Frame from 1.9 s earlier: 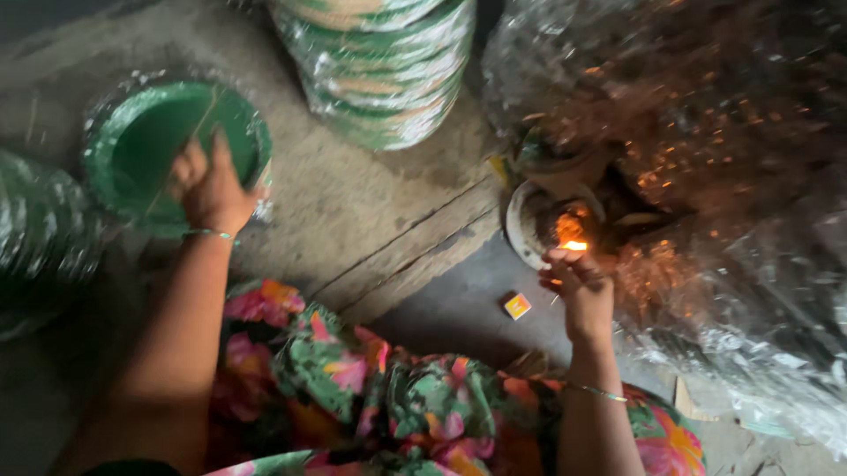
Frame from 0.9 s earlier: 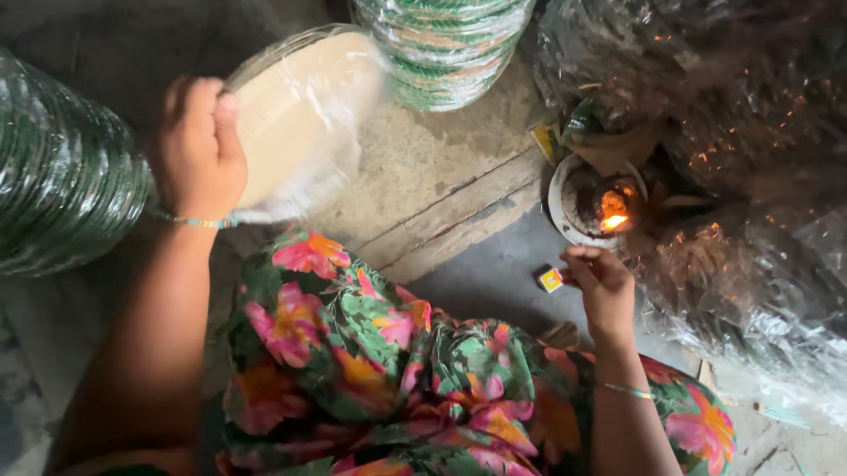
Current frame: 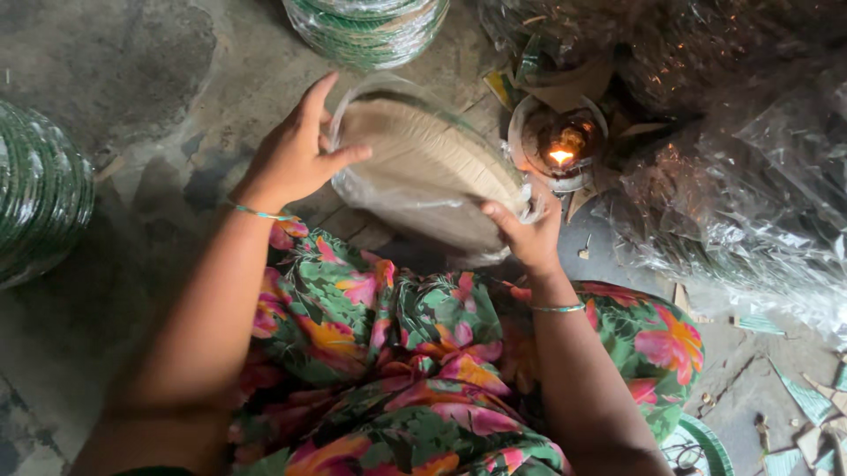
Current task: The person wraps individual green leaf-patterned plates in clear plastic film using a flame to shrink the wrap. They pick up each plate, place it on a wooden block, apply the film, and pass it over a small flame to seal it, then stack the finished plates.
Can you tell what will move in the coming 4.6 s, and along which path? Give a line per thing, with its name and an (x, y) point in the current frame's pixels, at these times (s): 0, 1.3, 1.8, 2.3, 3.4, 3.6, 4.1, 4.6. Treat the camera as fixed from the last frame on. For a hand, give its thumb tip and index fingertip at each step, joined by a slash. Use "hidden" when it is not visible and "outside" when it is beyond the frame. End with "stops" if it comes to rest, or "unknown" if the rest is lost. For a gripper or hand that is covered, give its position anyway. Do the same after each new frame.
plastic-wrapped pack of green leaf-patterned plates: (430, 172) (405, 156) (413, 145) (547, 118) (460, 214) (458, 212) (445, 211) (443, 221)
left hand: (355, 150)/(333, 93) (355, 189)/(307, 166) (345, 179)/(346, 176) unknown
right hand: (486, 209)/(500, 186) (428, 222)/(434, 227) (512, 216)/(508, 209) (606, 107)/(590, 123) (550, 184)/(567, 191) (552, 180)/(565, 182) (463, 151)/(469, 139) (483, 164)/(485, 152)

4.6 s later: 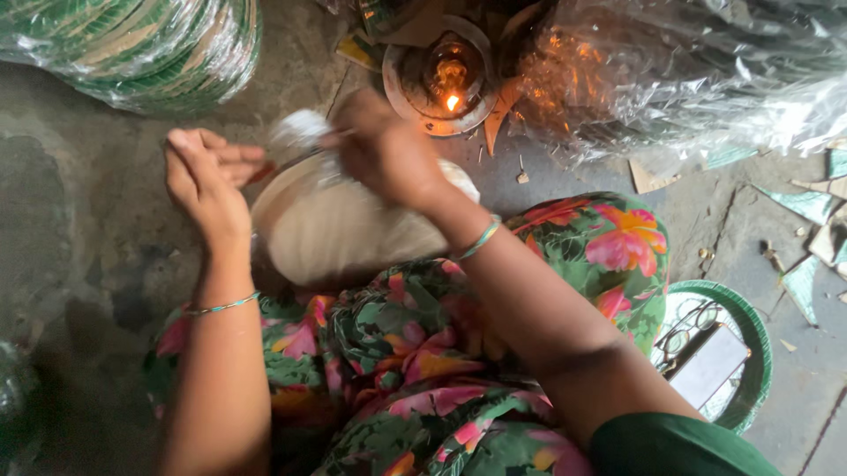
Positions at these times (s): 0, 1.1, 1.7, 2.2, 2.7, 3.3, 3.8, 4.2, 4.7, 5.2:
plastic-wrapped pack of green leaf-patterned plates: (357, 218) (313, 191) (282, 170) (307, 157) (308, 152) (364, 115) (351, 165) (385, 191) (336, 195) (359, 219)
left hand: (188, 144)/(221, 147) (230, 177)/(223, 171) (309, 240)/(265, 216) (262, 242)/(250, 230) (256, 232)/(252, 230) (85, 64)/(86, 51) (232, 124)/(233, 135) (296, 135)/(289, 148) (229, 126)/(226, 129) (347, 136)/(346, 134)
right hand: (356, 146)/(350, 134) (405, 142)/(410, 142) (427, 100)/(411, 96) (398, 208)/(399, 205) (407, 207)/(407, 196) (457, 47)/(438, 72) (425, 115)/(433, 109) (454, 110)/(465, 110) (416, 154)/(418, 131) (367, 160)/(366, 148)

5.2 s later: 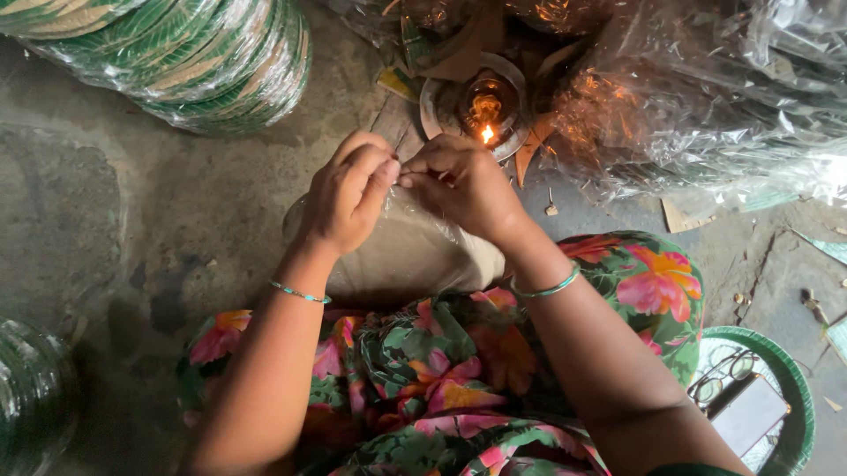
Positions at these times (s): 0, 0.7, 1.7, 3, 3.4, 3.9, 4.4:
plastic-wrapped pack of green leaf-patterned plates: (393, 241) (412, 211) outside outside outside (55, 103) (30, 168)
tall stack of tightly wrapped green plates: (179, 59) (179, 59) (179, 59) outside (183, 43) (153, 229) (133, 303)
left hand: (389, 162)/(388, 160) (345, 206)/(316, 194) (148, 125)/(118, 130) (241, 41)/(179, 39) (215, 132)/(200, 124) (122, 326)/(141, 314) (44, 415)/(78, 393)
right hand: (405, 186)/(405, 174) (486, 143)/(482, 154) outside outside (200, 70)/outside (249, 146)/(242, 141) (259, 273)/(275, 270)

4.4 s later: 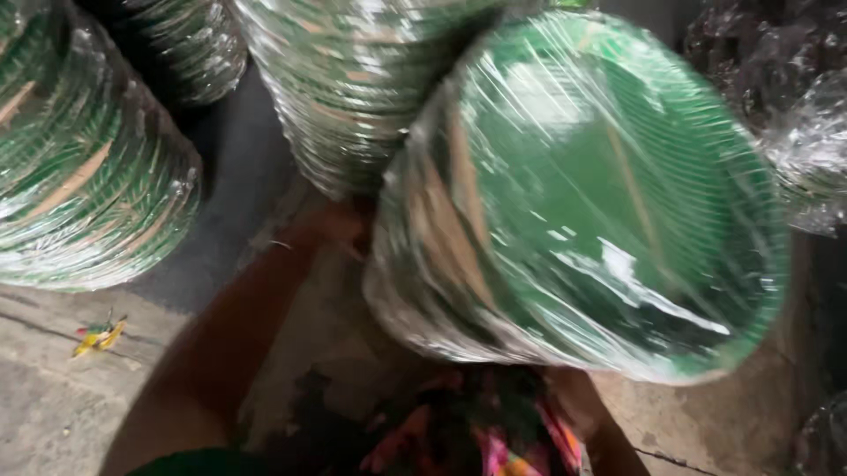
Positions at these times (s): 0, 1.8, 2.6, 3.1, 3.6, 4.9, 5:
tall stack of tightly wrapped green plates: (483, 258) (375, 255) stops
tall stack of green plates in loose plastic: (787, 119) (787, 119) (730, 200) (763, 195) outside (718, 314) (718, 314)
left hand: (388, 209)/(394, 219) (578, 343)/(592, 323) (692, 140)/(661, 147) (715, 240)/(692, 245) (726, 356)/(699, 357) unknown
right hand: (529, 370)/(521, 373) outside/(644, 460) unknown

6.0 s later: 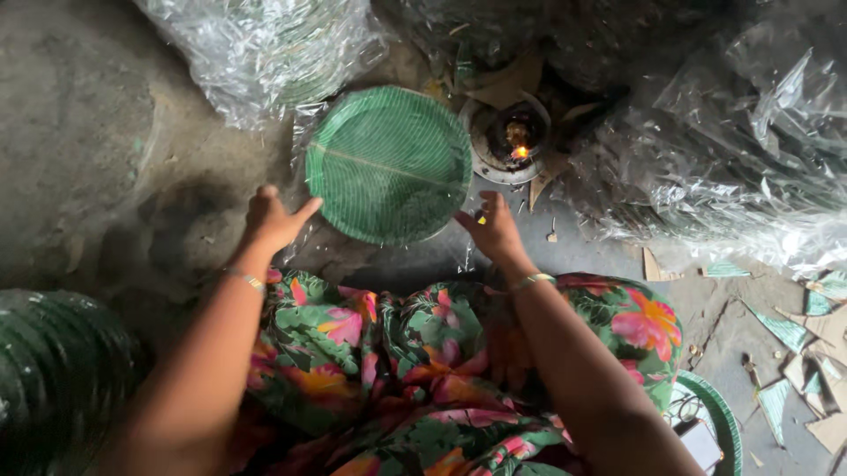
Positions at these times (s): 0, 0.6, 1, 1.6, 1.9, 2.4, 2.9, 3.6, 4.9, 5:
plastic-wrapped pack of green leaf-patterned plates: (389, 165) (388, 159) (447, 245) (395, 202) (418, 212) (420, 208) (434, 220) (413, 214) (368, 161) (375, 157)
left hand: (321, 206)/(271, 189) (330, 200)/(330, 211) (213, 118)/(214, 127) (340, 109)/(339, 104) (406, 122)/(401, 119) (397, 117)/(391, 116) (412, 135)/(407, 137) (359, 200)/(337, 188) (351, 221)/(322, 185) (361, 238)/(348, 198)
right hand: (453, 214)/(481, 196) (468, 210)/(466, 214) (653, 153)/(637, 146) (481, 164)/(491, 164) (498, 184)/(496, 181) (500, 175)/(508, 171) (428, 166)/(431, 153) (508, 176)/(502, 183) (521, 162)/(479, 171) (488, 166)/(454, 181)

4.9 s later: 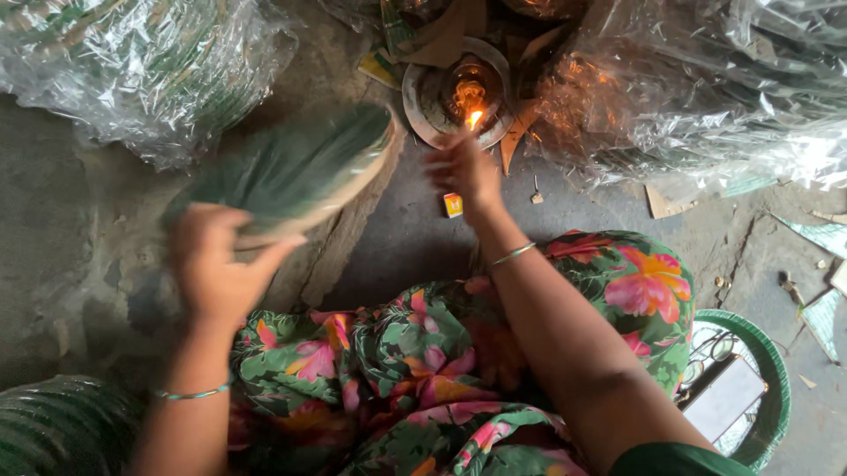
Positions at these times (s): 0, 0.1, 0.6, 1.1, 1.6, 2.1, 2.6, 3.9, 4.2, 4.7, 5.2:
plastic-wrapped pack of green leaf-patterned plates: (288, 178) (300, 168) (316, 172) (363, 144) (370, 211) (392, 207) (349, 200) (338, 178) (347, 207) (360, 206) (345, 258)
left hand: (297, 245)/(245, 219) (317, 257)/(287, 220) (272, 259)/(267, 259) (104, 82)/(131, 93) (266, 131)/(262, 143) (317, 128)/(309, 140) (249, 110)/(248, 113) (272, 170)/(243, 157) (344, 231)/(312, 161) (293, 203)/(251, 164) (363, 239)/(303, 198)
right hand: (478, 121)/(437, 141) (444, 135)/(414, 158) (409, 217)/(410, 215) (447, 87)/(438, 99) (436, 139)/(436, 142) (474, 135)/(490, 140) (419, 193)/(411, 174) (455, 156)/(453, 153) (438, 195)/(425, 165) (466, 175)/(447, 154) (389, 226)/(378, 206)

